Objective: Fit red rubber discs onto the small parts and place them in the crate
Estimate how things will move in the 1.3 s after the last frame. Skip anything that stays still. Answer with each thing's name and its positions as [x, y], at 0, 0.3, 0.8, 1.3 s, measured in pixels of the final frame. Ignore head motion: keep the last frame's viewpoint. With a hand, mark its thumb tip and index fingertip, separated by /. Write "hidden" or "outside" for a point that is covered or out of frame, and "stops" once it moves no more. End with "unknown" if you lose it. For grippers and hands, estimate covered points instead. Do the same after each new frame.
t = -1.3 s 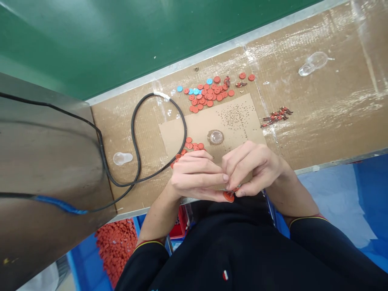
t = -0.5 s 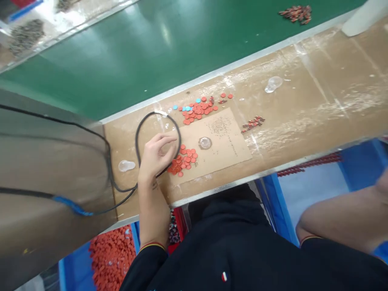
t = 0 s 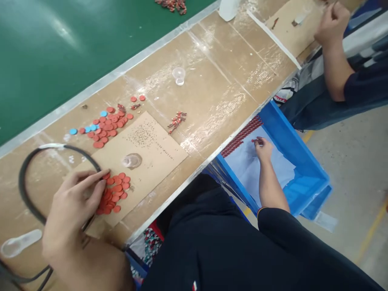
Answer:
small figure with red disc base: [258, 141] [248, 141] stops
right hand: [255, 140]/[255, 139] [246, 143]/[247, 138] stops

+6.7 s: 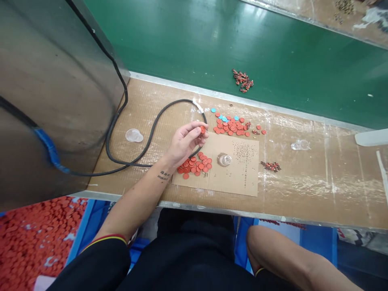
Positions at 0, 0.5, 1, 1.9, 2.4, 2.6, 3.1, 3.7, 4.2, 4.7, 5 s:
red rubber disc: [202, 129] [203, 129] [203, 130] [200, 125] [202, 126] [202, 126] [202, 127] [224, 153] [230, 160] stops
small red and dark figure part: hidden hidden hidden [233, 158] [231, 159] [231, 159] [230, 158] [252, 166] [243, 163] [238, 162] [237, 161]
left hand: [204, 128]/[206, 129] [204, 128]/[207, 129] [205, 129]/[207, 130] [198, 119]/[200, 122] [202, 121]/[202, 123] [201, 122]/[201, 123] [201, 122]/[201, 124] [228, 158]/[227, 151] [230, 163]/[231, 157] stops

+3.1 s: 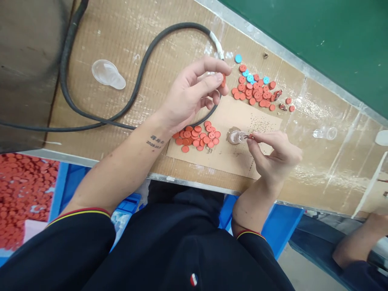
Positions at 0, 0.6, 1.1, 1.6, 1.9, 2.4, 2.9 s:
red rubber disc: [223, 81] [255, 129] [257, 140] [256, 140] [256, 139] [255, 139] [255, 143]
small red and dark figure part: [249, 137] [291, 154] [279, 149] [271, 146] [269, 144] [269, 144] [272, 147]
left hand: [223, 71]/[222, 74] [265, 137]/[259, 126] [260, 146]/[257, 136] [260, 147]/[255, 138] [260, 147]/[255, 137] [262, 152]/[248, 143] [261, 157]/[246, 145]
right hand: [251, 137]/[249, 140] [288, 158]/[295, 158] [277, 153]/[285, 150] [265, 148]/[276, 147] [262, 147]/[273, 147] [262, 148]/[282, 148] [264, 150]/[280, 151]

